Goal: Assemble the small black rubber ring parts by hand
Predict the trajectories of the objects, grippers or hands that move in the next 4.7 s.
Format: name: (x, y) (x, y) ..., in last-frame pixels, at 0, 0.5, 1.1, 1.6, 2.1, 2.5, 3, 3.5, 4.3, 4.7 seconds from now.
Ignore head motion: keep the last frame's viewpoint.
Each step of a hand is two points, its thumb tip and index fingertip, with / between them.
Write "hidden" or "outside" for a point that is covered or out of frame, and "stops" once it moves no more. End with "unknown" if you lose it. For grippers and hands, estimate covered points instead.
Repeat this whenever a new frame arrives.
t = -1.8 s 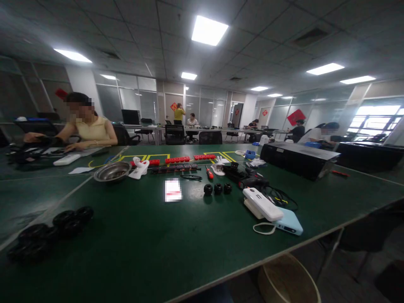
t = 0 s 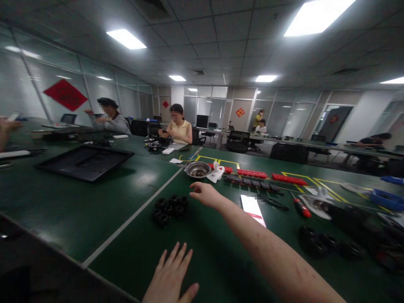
black rubber ring wheel part: (174, 201) (194, 187) (275, 246) (255, 246) (259, 251) (257, 245) (257, 250) (262, 251) (263, 246) (263, 247)
right hand: (192, 194)/(191, 188) (188, 185)/(189, 186) (288, 251)/(278, 242) (260, 237)/(260, 242) (263, 238)/(257, 243) (262, 258)/(263, 228) (263, 269)/(264, 230) (270, 265)/(268, 226) (268, 248)/(264, 244) (268, 256)/(267, 228)

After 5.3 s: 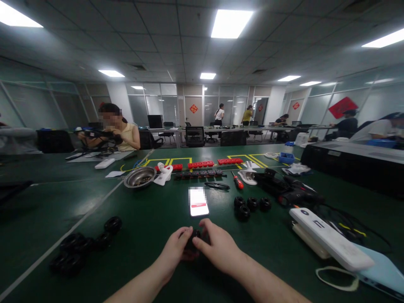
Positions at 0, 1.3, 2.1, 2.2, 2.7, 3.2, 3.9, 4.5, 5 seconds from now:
left hand: (194, 225)/(196, 234) (190, 223)/(195, 230) (191, 224)/(194, 230) (192, 226)/(193, 231) (191, 225)/(193, 231) (194, 231)/(192, 227) (191, 230)/(189, 225) (191, 237)/(191, 224) (190, 229)/(191, 226)
right hand: (195, 240)/(198, 228) (196, 241)/(197, 236) (196, 253)/(194, 235) (196, 254)/(194, 233) (195, 249)/(194, 233) (197, 234)/(200, 241) (196, 238)/(200, 244) (196, 235)/(201, 245) (194, 241)/(200, 239)

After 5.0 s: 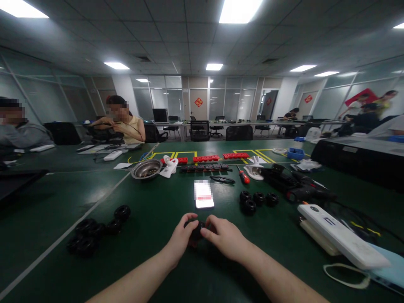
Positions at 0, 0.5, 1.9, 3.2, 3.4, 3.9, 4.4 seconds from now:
right hand: (201, 232)/(206, 230) (201, 238)/(204, 228) (200, 239)/(202, 223) (200, 237)/(200, 226) (200, 230)/(200, 224) (200, 239)/(199, 225) (203, 241)/(198, 225)

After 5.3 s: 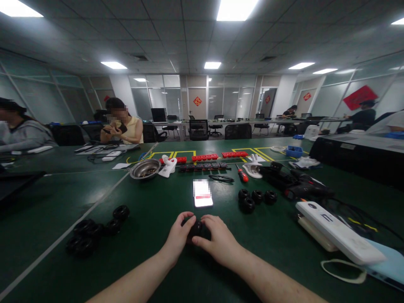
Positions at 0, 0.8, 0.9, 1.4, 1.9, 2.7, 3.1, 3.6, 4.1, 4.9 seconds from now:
left hand: (195, 215)/(194, 215) (194, 214)/(194, 214) (195, 214)/(194, 214) (196, 214)/(195, 216) (203, 224)/(197, 215) (204, 228)/(196, 214) (205, 231)/(197, 215) (191, 216)/(194, 215) (188, 209)/(195, 220) (187, 208)/(196, 218)
right hand: (194, 243)/(199, 225) (197, 229)/(199, 232) (197, 234)/(197, 226) (198, 229)/(197, 226) (204, 218)/(200, 213) (204, 217)/(202, 212) (203, 218)/(203, 213) (201, 222)/(199, 212) (202, 232)/(197, 217) (205, 228)/(198, 216)

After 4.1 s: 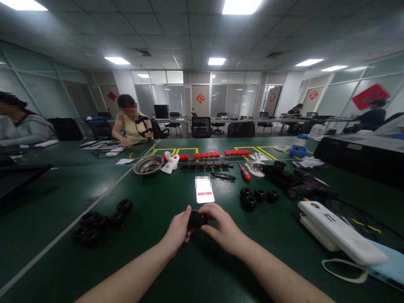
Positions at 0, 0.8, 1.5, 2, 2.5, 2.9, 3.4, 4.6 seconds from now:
black rubber ring wheel part: (198, 220) (199, 217) (195, 219) (196, 220) (204, 214) (201, 219) stops
left hand: (190, 205)/(197, 216) (189, 204)/(198, 214) (185, 202)/(193, 212) (189, 205)/(196, 225) (204, 222)/(202, 206) (194, 209)/(200, 216) (199, 211)/(202, 217) (192, 205)/(198, 210)
right hand: (205, 227)/(199, 213) (207, 223)/(200, 212) (203, 228)/(195, 212) (205, 230)/(194, 222) (211, 204)/(208, 211) (207, 222)/(199, 209) (207, 225)/(201, 210) (205, 225)/(202, 210)

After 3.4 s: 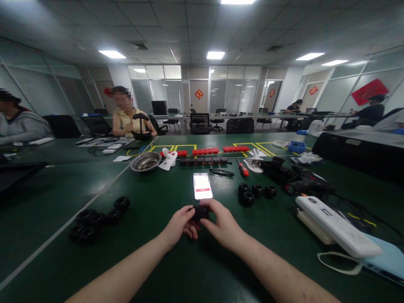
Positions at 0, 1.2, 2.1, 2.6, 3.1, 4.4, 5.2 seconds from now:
left hand: (196, 207)/(200, 214) (189, 202)/(196, 206) (192, 204)/(189, 196) (190, 202)/(198, 218) (202, 217)/(198, 199) (194, 206)/(200, 212) (203, 226)/(205, 204)
right hand: (204, 221)/(198, 206) (202, 221)/(199, 206) (205, 221)/(203, 206) (203, 223)/(197, 207) (208, 204)/(209, 195) (207, 218)/(196, 205) (209, 200)/(205, 202)

